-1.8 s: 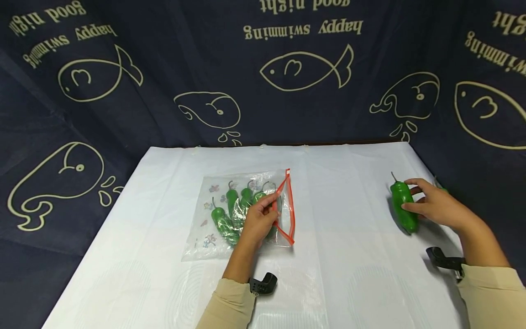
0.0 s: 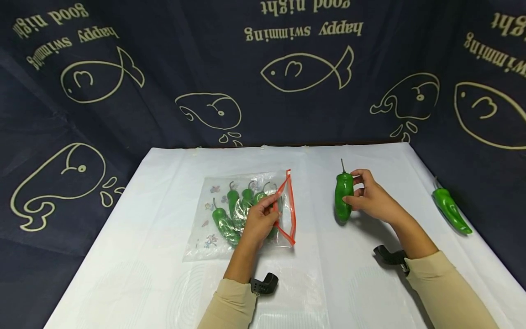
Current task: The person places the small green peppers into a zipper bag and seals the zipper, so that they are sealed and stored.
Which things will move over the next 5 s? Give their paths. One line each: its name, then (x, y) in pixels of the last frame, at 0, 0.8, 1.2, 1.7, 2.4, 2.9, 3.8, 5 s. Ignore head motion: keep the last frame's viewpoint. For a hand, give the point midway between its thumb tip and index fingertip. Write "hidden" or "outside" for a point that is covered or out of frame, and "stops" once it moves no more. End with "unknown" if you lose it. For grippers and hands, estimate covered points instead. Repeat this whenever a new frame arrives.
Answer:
green pepper: (343, 196) (309, 196) (295, 201) (292, 208) (287, 212) (287, 211) (275, 210) hidden
right hand: (349, 187) (315, 187) (300, 192) (296, 199) (292, 204) (293, 201) (286, 201) (333, 188)

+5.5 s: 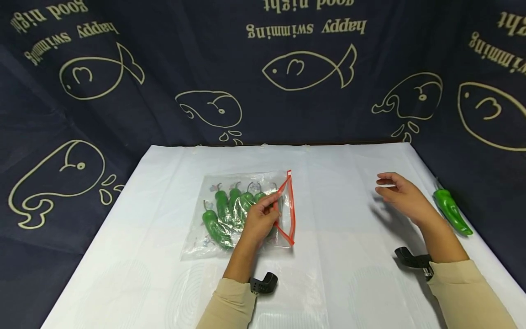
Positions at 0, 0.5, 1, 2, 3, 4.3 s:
green pepper: (451, 211) (450, 209) (450, 207) (443, 200) (419, 205) (344, 198)
right hand: (379, 182) (420, 186) (447, 194) (451, 199) (423, 191) (348, 185)

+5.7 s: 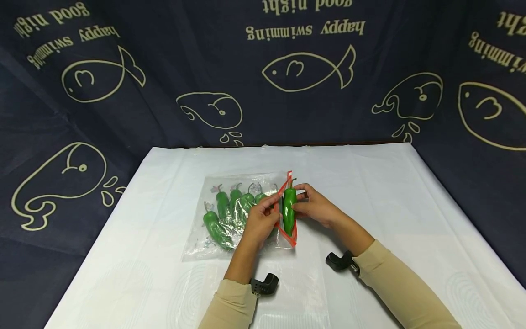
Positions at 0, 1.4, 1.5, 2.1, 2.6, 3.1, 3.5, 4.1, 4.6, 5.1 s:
green pepper: (288, 210) (276, 209) stops
left hand: (281, 206) (280, 204) (279, 203) (281, 204) (286, 209) (289, 209) (280, 179) (287, 171) stops
right hand: (293, 198) (287, 198) (288, 198) (298, 184) (290, 180) stops

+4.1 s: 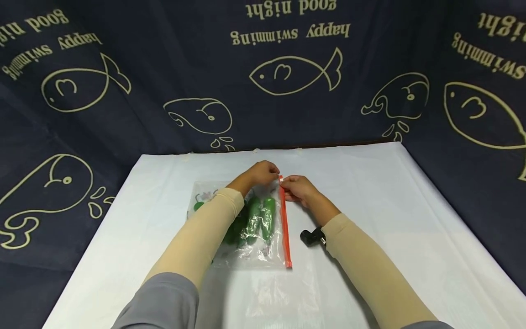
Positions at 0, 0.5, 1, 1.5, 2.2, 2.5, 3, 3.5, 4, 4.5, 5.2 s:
right hand: (280, 185) (280, 184) (281, 184) (281, 188) (282, 187) (281, 191) (283, 204) (284, 217) (285, 237) (292, 263) (294, 267)

